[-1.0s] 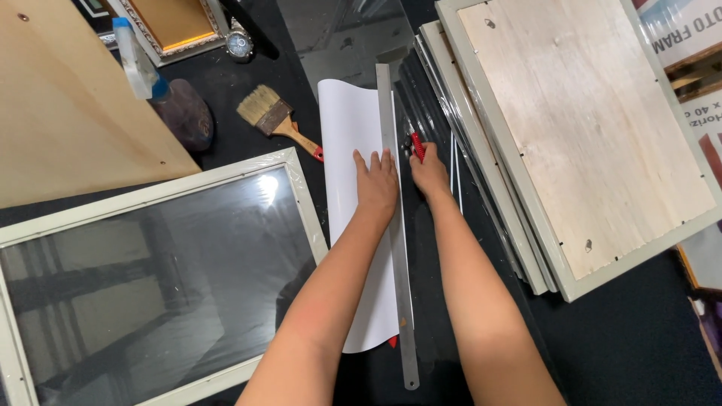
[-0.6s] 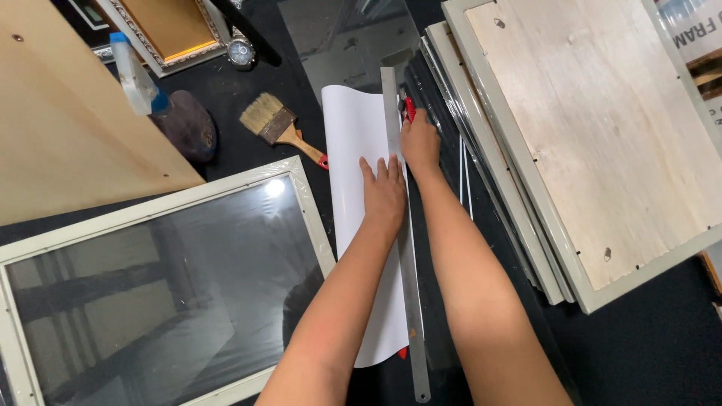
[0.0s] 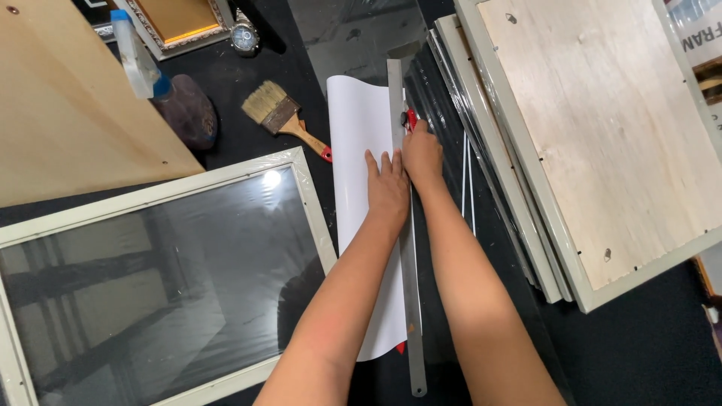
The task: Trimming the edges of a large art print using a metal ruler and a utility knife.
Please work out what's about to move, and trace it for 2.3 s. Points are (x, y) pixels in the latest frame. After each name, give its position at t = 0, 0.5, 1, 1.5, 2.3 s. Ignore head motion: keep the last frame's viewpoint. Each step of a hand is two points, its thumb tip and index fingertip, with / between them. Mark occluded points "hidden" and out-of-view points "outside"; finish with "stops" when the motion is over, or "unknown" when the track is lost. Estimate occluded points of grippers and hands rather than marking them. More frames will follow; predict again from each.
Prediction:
red utility knife: (411, 121) (416, 158) (419, 171) (433, 160) (472, 228)
thin white paper strip: hidden hidden (415, 222) (418, 210) (445, 208)
right hand: (412, 134)/(416, 133) (417, 171)/(421, 171) (421, 184)/(423, 182) (416, 187)/(439, 165) (402, 328)/(414, 304)

